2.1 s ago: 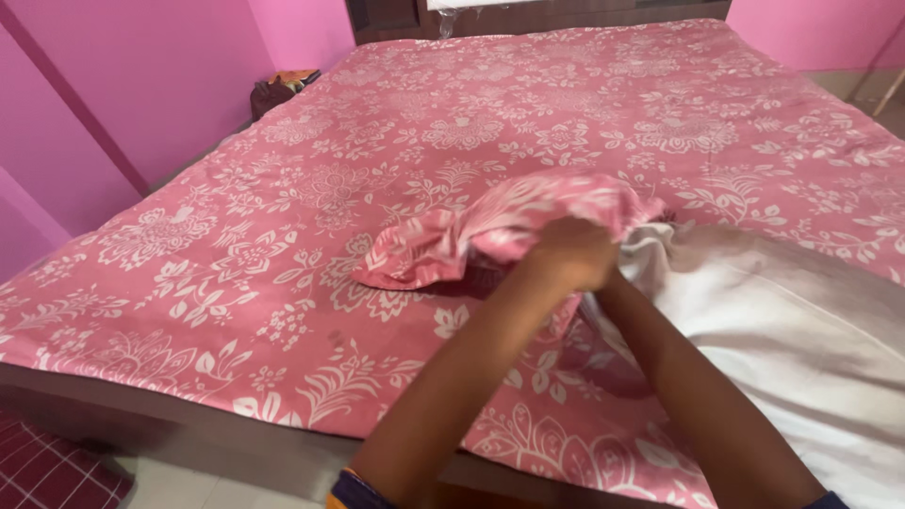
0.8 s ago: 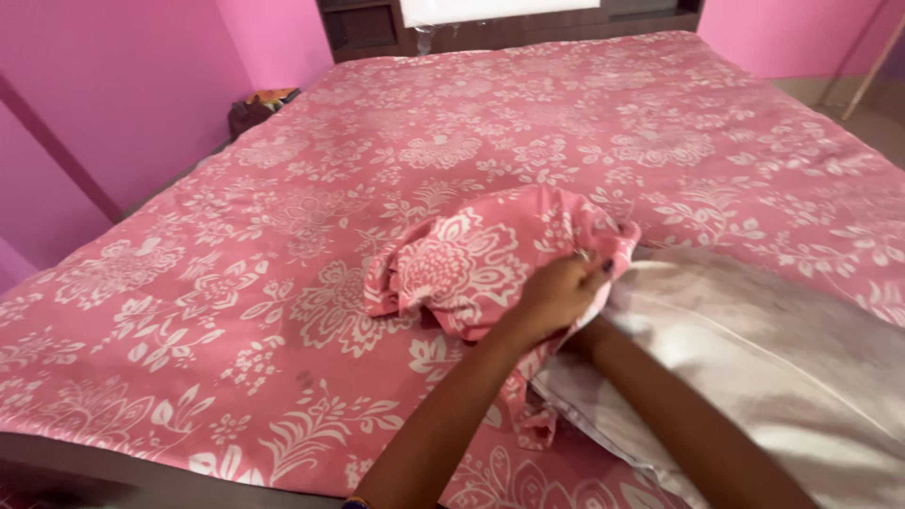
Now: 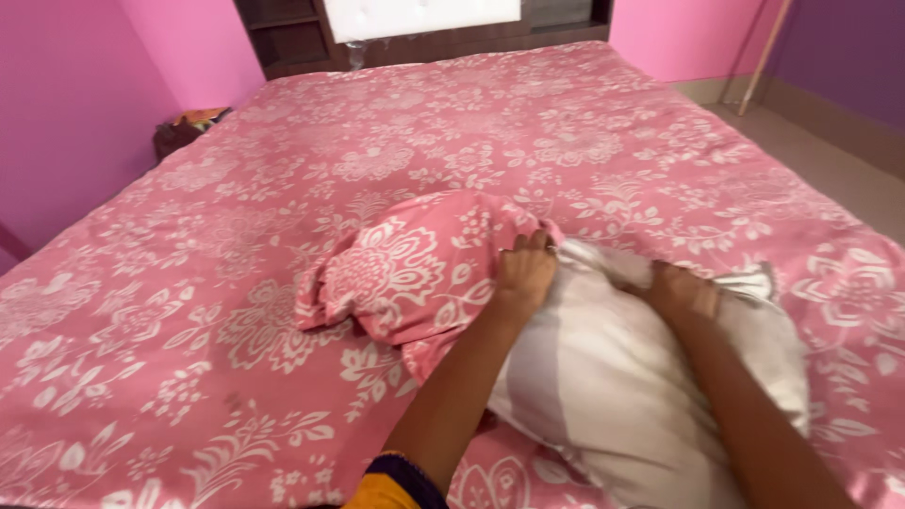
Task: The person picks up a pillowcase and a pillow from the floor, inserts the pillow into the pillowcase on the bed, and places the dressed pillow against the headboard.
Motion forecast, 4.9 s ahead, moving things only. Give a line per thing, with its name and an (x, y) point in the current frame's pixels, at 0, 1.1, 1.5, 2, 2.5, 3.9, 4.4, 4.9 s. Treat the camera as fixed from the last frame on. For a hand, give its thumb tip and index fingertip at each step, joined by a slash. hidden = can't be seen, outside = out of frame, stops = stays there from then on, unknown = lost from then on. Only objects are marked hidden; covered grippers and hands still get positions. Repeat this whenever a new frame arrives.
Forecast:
pink floral pillowcase: (417, 269) (410, 193) (411, 202) (423, 227) (394, 236) (431, 256) (481, 262) (497, 267)
off-white pillow: (636, 375) (566, 275) (572, 325) (585, 325) (588, 327) (597, 362) (589, 388) (590, 386)
left hand: (539, 259)/(541, 229) (403, 258)/(403, 256) (472, 238)/(445, 205) (440, 318)/(431, 303) (514, 228)/(487, 233) (600, 266)/(608, 255) (581, 279)/(587, 272) (396, 262)/(379, 273)
right hand: (612, 286)/(649, 263) (442, 367)/(427, 351) (483, 301)/(490, 261) (471, 336)/(484, 295) (472, 339)/(492, 325) (544, 286)/(551, 277) (549, 286)/(559, 275) (551, 289)/(563, 277)

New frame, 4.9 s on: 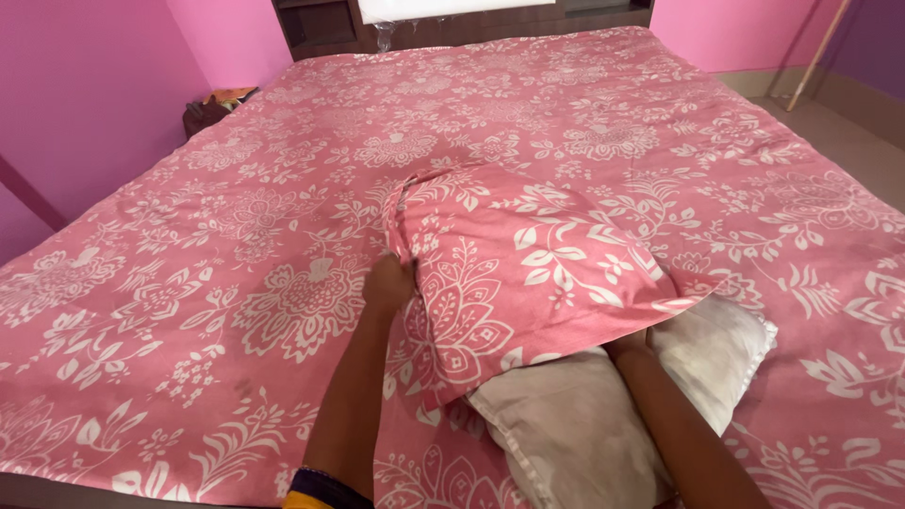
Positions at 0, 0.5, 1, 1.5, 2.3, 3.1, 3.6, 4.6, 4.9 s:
pink floral pillowcase: (516, 269) (503, 269) (506, 271) (490, 257) (504, 275) (486, 275) (478, 268) (490, 266) (487, 268)
off-white pillow: (608, 403) (610, 402) (612, 405) (627, 404) (638, 428) (618, 430) (622, 416) (676, 359) (672, 343)
left hand: (412, 258)/(394, 267) (435, 343)/(418, 341) (397, 280)/(389, 274) (635, 315)/(610, 264) (668, 356)/(667, 343) (632, 366)/(616, 314) (625, 330)/(631, 305) (518, 384)/(511, 385) (534, 380)/(522, 378)
right hand: (572, 297)/(587, 285) (574, 293)/(591, 279) (577, 291)/(597, 275) (602, 276)/(621, 266) (611, 289)/(641, 271) (632, 322)/(664, 306) (661, 284)/(675, 275) (559, 430)/(564, 360) (573, 347)/(595, 342)

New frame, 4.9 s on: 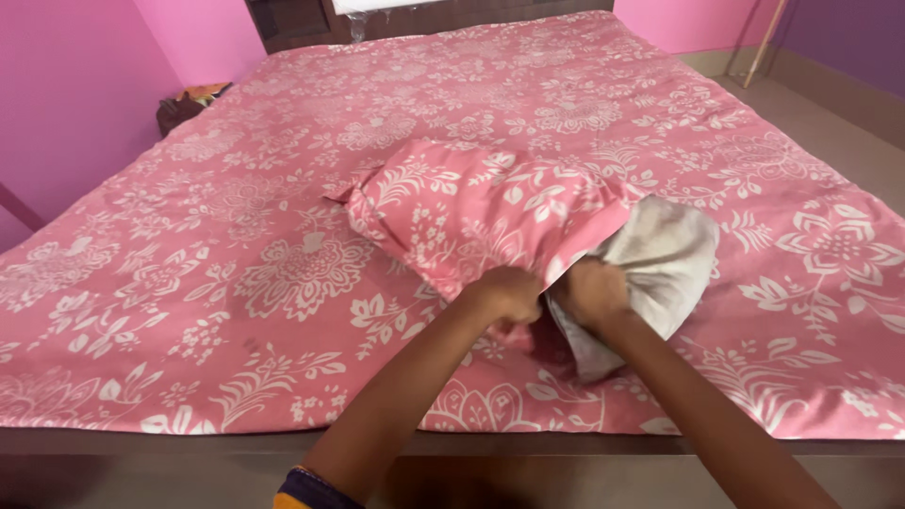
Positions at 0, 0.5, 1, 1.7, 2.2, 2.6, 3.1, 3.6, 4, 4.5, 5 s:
pink floral pillowcase: (481, 219) (496, 230) (498, 243) (485, 250) (488, 258) (476, 241) (470, 240) (464, 239) (400, 240) (320, 254) (431, 101)
off-white pillow: (643, 276) (668, 269) (673, 263) (666, 256) (670, 264) (641, 313) (634, 303) (631, 287) (545, 239) (468, 230) (423, 246)
left hand: (527, 313)/(516, 313) (621, 281)/(605, 303) (359, 239)/(355, 248) (299, 237)/(273, 237) (490, 199)/(480, 195) (638, 257)/(613, 218) (609, 239)/(605, 227) (636, 199)/(617, 195) (549, 138)/(526, 111) (411, 164)/(410, 144) (336, 200)/(329, 193)
right hand: (559, 288)/(578, 283) (549, 266)/(570, 254) (549, 257)/(572, 238) (539, 273)/(562, 244) (537, 262)/(568, 227) (639, 237)/(698, 231) (661, 244)/(652, 251) (667, 209)/(632, 205) (623, 142)/(595, 129) (568, 170)/(571, 153) (504, 262)/(503, 247)

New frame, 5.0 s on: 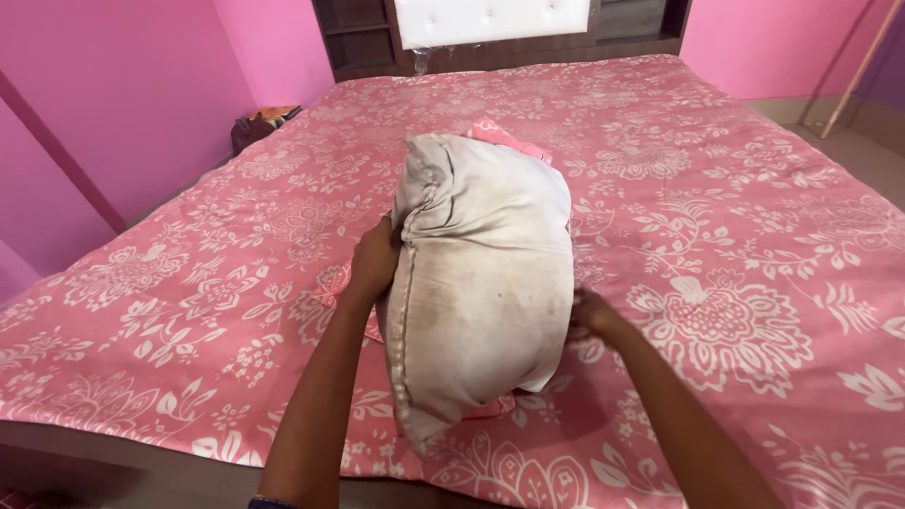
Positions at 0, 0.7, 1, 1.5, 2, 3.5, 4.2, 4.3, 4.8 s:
pink floral pillowcase: (502, 139) (607, 103) (668, 8) (768, 266) (733, 263) (782, 271) (735, 269) (735, 265) (725, 263)
off-white pillow: (481, 283) (486, 179) (575, 173) (572, 325) (567, 354) (535, 314) (555, 345) (552, 344) (548, 348)
left hand: (399, 231)/(392, 222) (367, 141)/(374, 133) (437, 175)/(455, 168) (458, 257)/(446, 234) (607, 321)/(587, 277) (677, 345)/(676, 321) (551, 303)/(522, 274) (551, 301)/(524, 274) (539, 280)/(524, 286)
right hand: (563, 306)/(562, 290) (664, 105)/(655, 125) outside/(735, 18) (640, 244)/(643, 237) (581, 266)/(582, 261) (668, 332)/(651, 310) (589, 277)/(595, 261) (578, 275)/(582, 269) (545, 263)/(563, 233)

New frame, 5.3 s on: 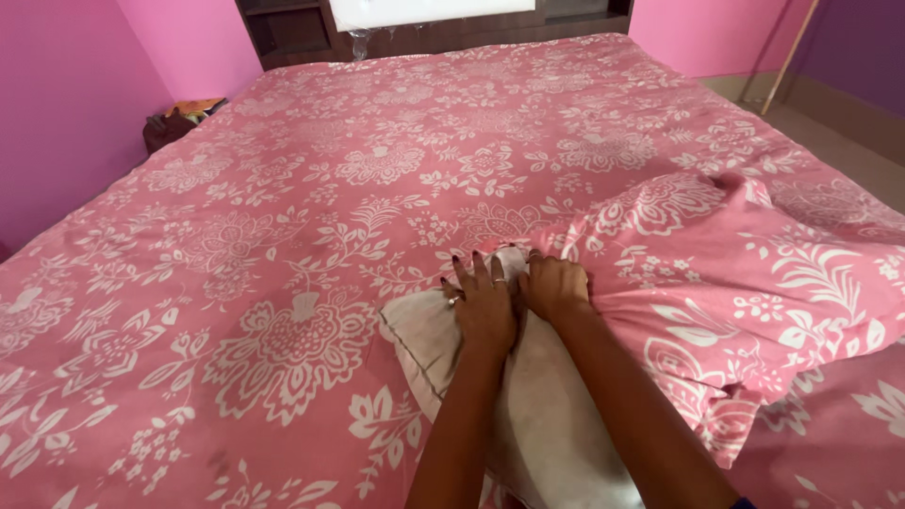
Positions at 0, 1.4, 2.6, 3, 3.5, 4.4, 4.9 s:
pink floral pillowcase: (721, 283) (704, 284) (714, 304) (703, 306) (696, 302) (679, 285) (643, 243)
off-white pillow: (530, 389) (532, 388) (541, 414) (522, 427) (522, 427) (516, 412) (519, 399)
left hand: (514, 296)/(491, 266) (504, 288)/(473, 254) (510, 295)/(493, 295) (497, 317)/(489, 260) (495, 321)/(497, 272) (688, 462)/(673, 326) (677, 372)/(637, 287)
right hand: (520, 275)/(540, 266) (515, 257)/(526, 256) (521, 306)/(527, 292) (558, 359)/(561, 350) (595, 384)/(590, 367) (714, 372)/(758, 337) (665, 287)/(677, 243)

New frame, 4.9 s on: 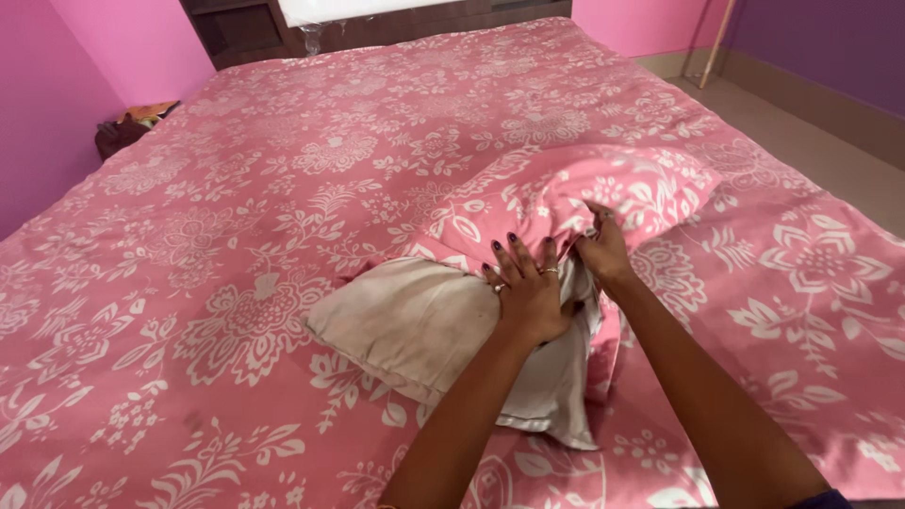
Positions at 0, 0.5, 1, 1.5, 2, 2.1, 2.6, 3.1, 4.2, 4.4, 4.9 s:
pink floral pillowcase: (559, 205) (564, 204) (593, 221) (571, 228) (552, 235) (565, 234) (570, 248) (555, 240) (551, 244) (550, 242) (542, 240)
off-white pillow: (452, 339) (453, 330) (453, 328) (478, 346) (435, 364) (454, 360) (498, 356) (517, 349) (514, 356) (536, 369) (520, 348)
left hand: (577, 305)/(544, 239) (547, 282)/(544, 242) (548, 236)/(539, 208) (505, 265)/(510, 245) (383, 279)/(374, 263) (390, 281)/(382, 271) (388, 290)/(387, 281) (394, 281)/(384, 300) (484, 269)/(482, 223) (551, 374)/(554, 272) (549, 330)/(566, 300)
right hand: (577, 241)/(587, 204) (591, 274)/(611, 263) (580, 348)/(586, 325) (597, 344)/(587, 297) (462, 341)/(444, 327) (407, 361)/(401, 323) (381, 338)/(407, 275) (419, 313)/(414, 258) (484, 263)/(502, 225) (537, 270)/(557, 238) (565, 258)/(586, 239)

